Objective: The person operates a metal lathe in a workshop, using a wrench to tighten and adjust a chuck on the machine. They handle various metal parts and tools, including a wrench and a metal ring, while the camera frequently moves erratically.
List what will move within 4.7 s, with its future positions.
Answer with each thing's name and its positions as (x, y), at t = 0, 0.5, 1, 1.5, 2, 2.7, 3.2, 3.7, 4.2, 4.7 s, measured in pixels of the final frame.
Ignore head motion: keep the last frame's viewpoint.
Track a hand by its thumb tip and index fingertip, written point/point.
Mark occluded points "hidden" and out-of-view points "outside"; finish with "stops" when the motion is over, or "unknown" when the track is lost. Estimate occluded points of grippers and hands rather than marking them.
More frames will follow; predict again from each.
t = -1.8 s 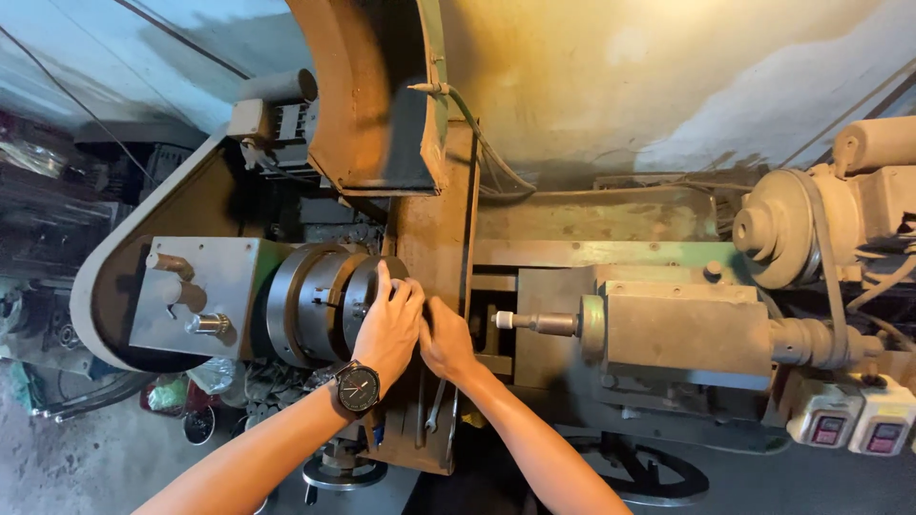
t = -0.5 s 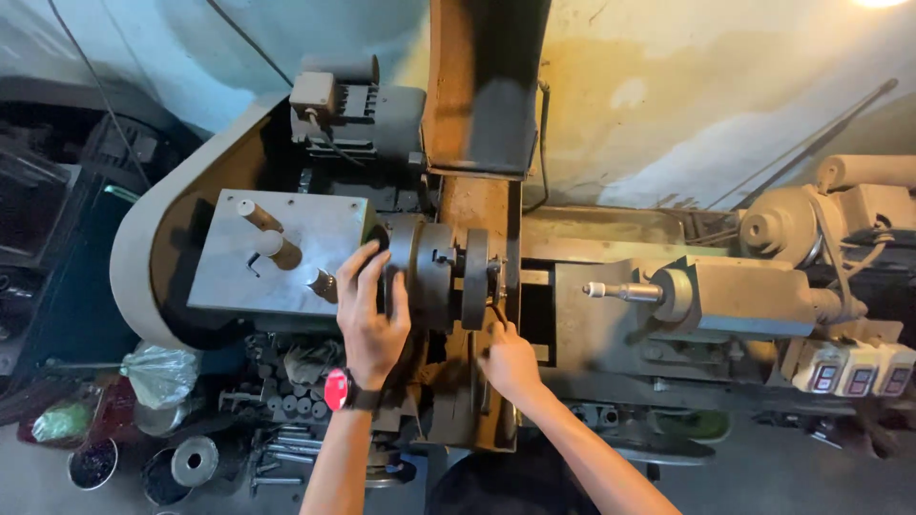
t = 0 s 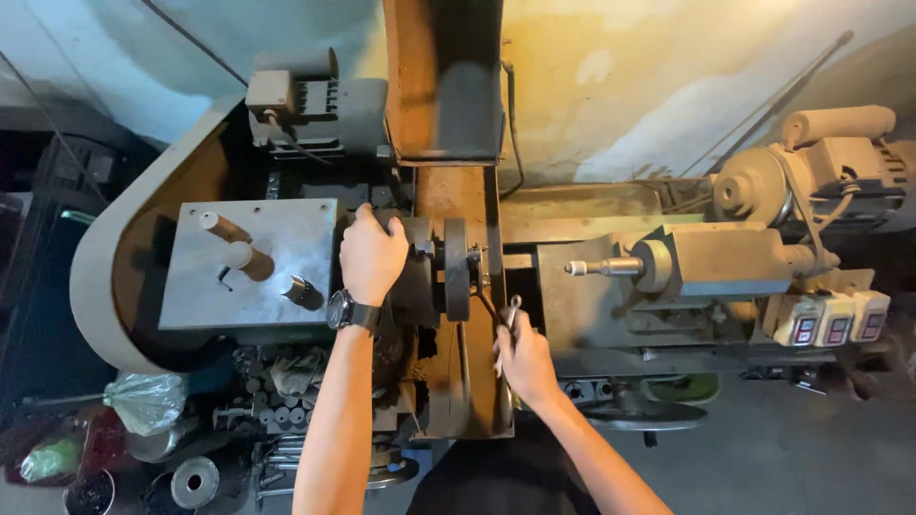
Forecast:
silver combination wrench: (507, 336) (497, 306) (491, 311) (506, 308) (489, 295) (500, 316) (489, 310) (492, 307) (492, 308) (496, 346)
left hand: (399, 220)/(374, 206) (397, 224)/(371, 214) (393, 226)/(371, 217) (390, 278)/(363, 252) (397, 229)/(375, 218) (390, 284)/(362, 259) (395, 251)/(368, 226) (395, 270)/(367, 243) stops
right hand: (497, 336)/(498, 327) (494, 327)/(496, 285) (484, 323)/(489, 292) (496, 313)/(496, 289) (493, 317)/(490, 289) (495, 323)/(493, 307) (485, 322)/(483, 294) (493, 320)/(489, 297) (491, 318)/(490, 298) (470, 372)/(489, 358)

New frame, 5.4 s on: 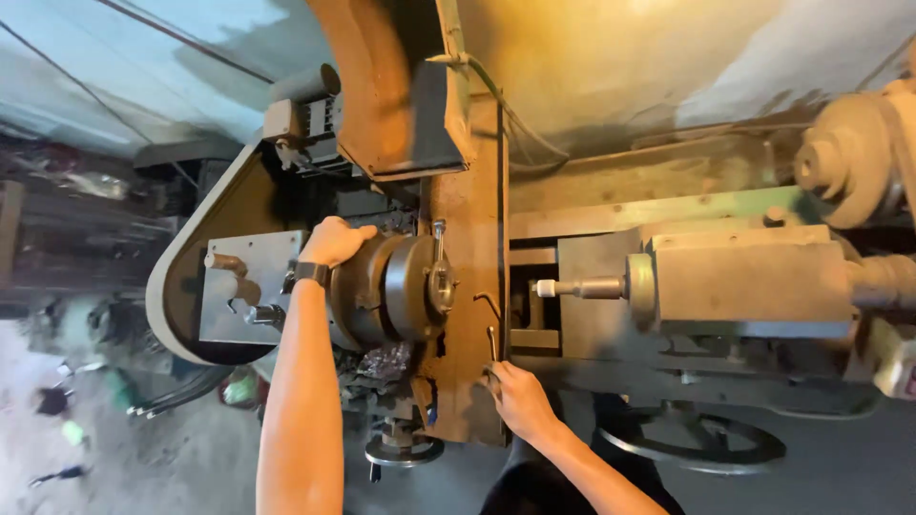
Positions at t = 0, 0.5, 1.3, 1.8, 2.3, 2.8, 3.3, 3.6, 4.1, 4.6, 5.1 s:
long metal rod: (488, 382) (498, 366) (516, 360) (448, 193) (458, 176) (499, 186) (490, 188) (424, 192) (419, 188) (437, 188) (466, 171)
left hand: (370, 229)/(347, 237) (360, 371)/(333, 358) (343, 237)/(333, 227) (359, 233)/(341, 238) (359, 230)/(337, 235) (356, 345)/(328, 336) (322, 260)/(308, 241) (350, 233)/(342, 229) (356, 233)/(338, 240) (353, 238)/(334, 242) (360, 368)/(339, 358)
right hand: (488, 383)/(488, 370) (467, 382)/(482, 377) (483, 362)/(488, 367) (433, 189)/(441, 205) (440, 177)/(446, 196) (480, 178)/(475, 194) (471, 180)/(468, 198) (407, 191)/(416, 204) (400, 198)/(414, 213) (420, 177)/(426, 191) (449, 156)/(458, 184)

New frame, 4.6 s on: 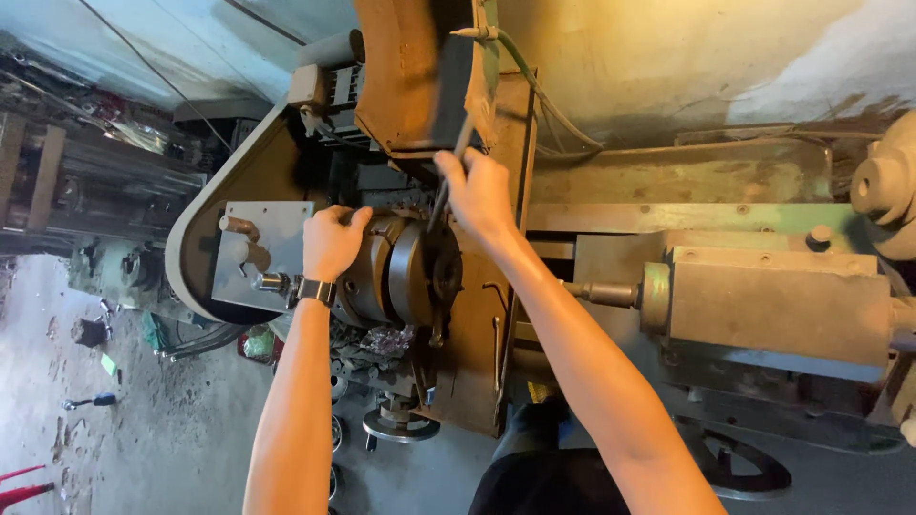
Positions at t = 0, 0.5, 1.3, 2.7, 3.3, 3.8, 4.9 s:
round steel lathe chuck with clamped workpiece: (389, 272) (384, 269) (385, 272) (382, 276) (416, 264) (407, 265) (404, 270)
long metal rod: (452, 172) (485, 159) (447, 173) (442, 318) (440, 370) (427, 392) (427, 392)
left hand: (370, 214)/(353, 215) (371, 341)/(352, 329) (369, 208)/(361, 202) (325, 325)/(319, 316) (383, 212)/(368, 212) (374, 222)/(362, 222) (370, 230)/(359, 222)
right hand: (437, 158)/(445, 172) (467, 139)/(476, 168) (431, 164)/(444, 182) (512, 248)/(506, 247) (495, 376)/(490, 369) (523, 310)/(525, 302) (510, 305)/(517, 290)

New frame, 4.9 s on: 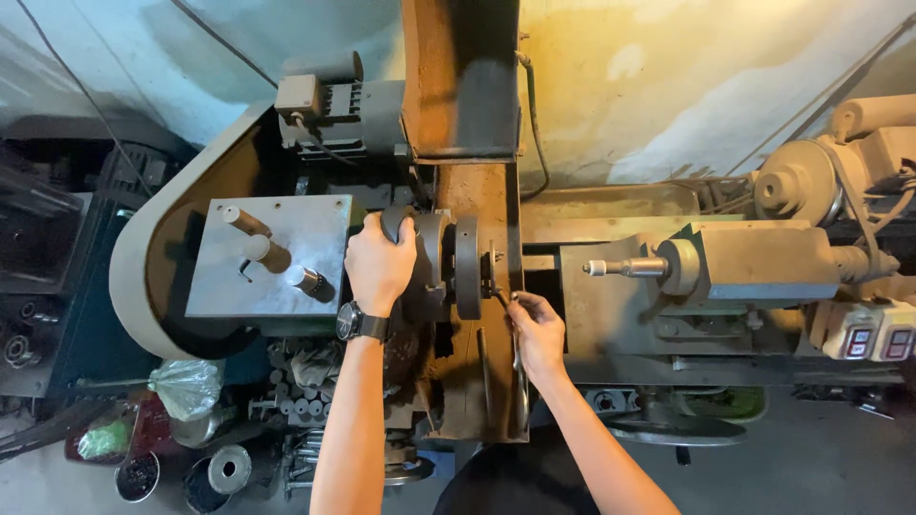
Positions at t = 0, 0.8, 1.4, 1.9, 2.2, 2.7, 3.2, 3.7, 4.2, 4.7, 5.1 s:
round steel lathe chuck with clamped workpiece: (434, 265) (432, 266) (423, 260) (431, 266) (431, 267) (424, 261) (434, 265) (439, 268) (457, 256) (439, 269) (439, 269)
small dark metal piece: (508, 296) (503, 290) (514, 285) (502, 286) (502, 288) (517, 293) (503, 282) (520, 286) (539, 319) (523, 402) (489, 436)
left hand: (408, 219)/(386, 214) (406, 219)/(380, 214) (395, 270)/(364, 242) (401, 231)/(378, 217) (401, 234)/(376, 221) (399, 293)/(365, 272) (403, 239)/(376, 218) (407, 244)/(375, 223) (412, 277)/(377, 260) (352, 473)/(341, 476) (354, 477)/(355, 479)
right hand: (512, 308)/(514, 295) (501, 293)/(499, 291) (516, 289)/(514, 281) (502, 293)/(499, 285) (500, 292)/(499, 291) (516, 296)/(514, 291) (506, 290)/(502, 280) (517, 293)/(516, 287) (522, 326)/(529, 305) (510, 395)/(505, 393) (475, 436)/(472, 432)

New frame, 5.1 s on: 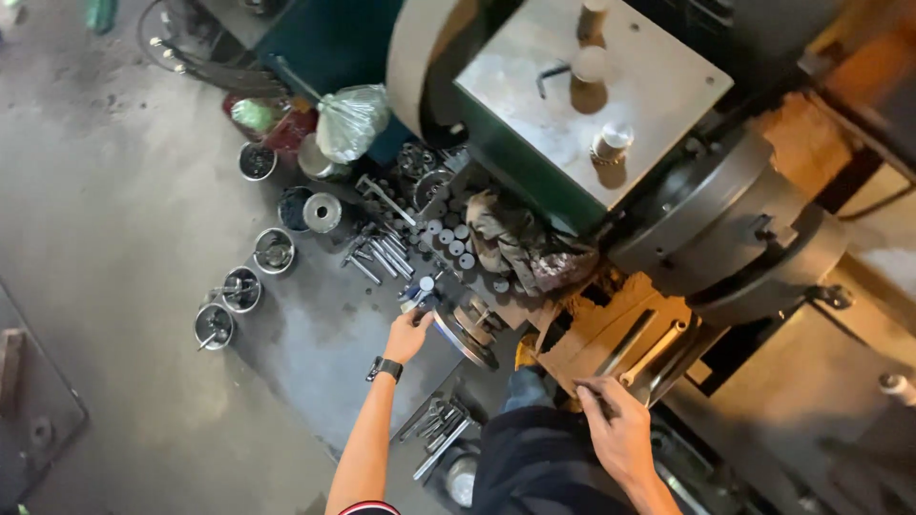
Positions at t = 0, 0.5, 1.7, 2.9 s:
small dark metal piece: (601, 401) (570, 393) (559, 378) hidden
small chrome handwheel: (462, 339) (453, 346) (465, 342) (612, 388)
left hand: (430, 314)/(427, 314) (466, 376)/(467, 372) (468, 382)/(465, 381) outside
right hand: (588, 389)/(585, 382) (560, 390)/(564, 385) (555, 386)/(560, 378) outside

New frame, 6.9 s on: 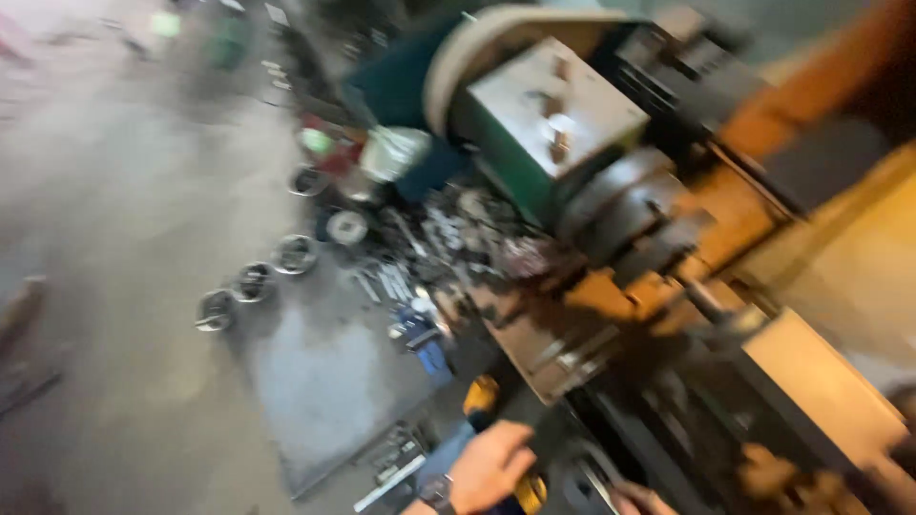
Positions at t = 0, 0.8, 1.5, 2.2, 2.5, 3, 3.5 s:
round steel lathe chuck with clamped workpiece: (637, 217) (637, 217) (628, 227) (648, 219) (648, 219) (622, 241) (641, 217)
long metal rod: (575, 351) (587, 340) (600, 347) (579, 367) (614, 391) (746, 425) (851, 320)
large dark handwheel: (590, 479) (677, 505) stops
left hand: (533, 463)/(534, 441) (558, 288)/(570, 274) (653, 172)/(630, 164) (442, 295)/(428, 286) (438, 234)/(437, 227) (665, 175)/(638, 168) (570, 248)/(567, 216)
right hand: (613, 503)/(612, 490) (555, 371)/(572, 360) (585, 344)/(591, 333) (567, 369)/(570, 359) (590, 386)/(590, 381) (718, 403)/(704, 390) (832, 296)/(838, 297)

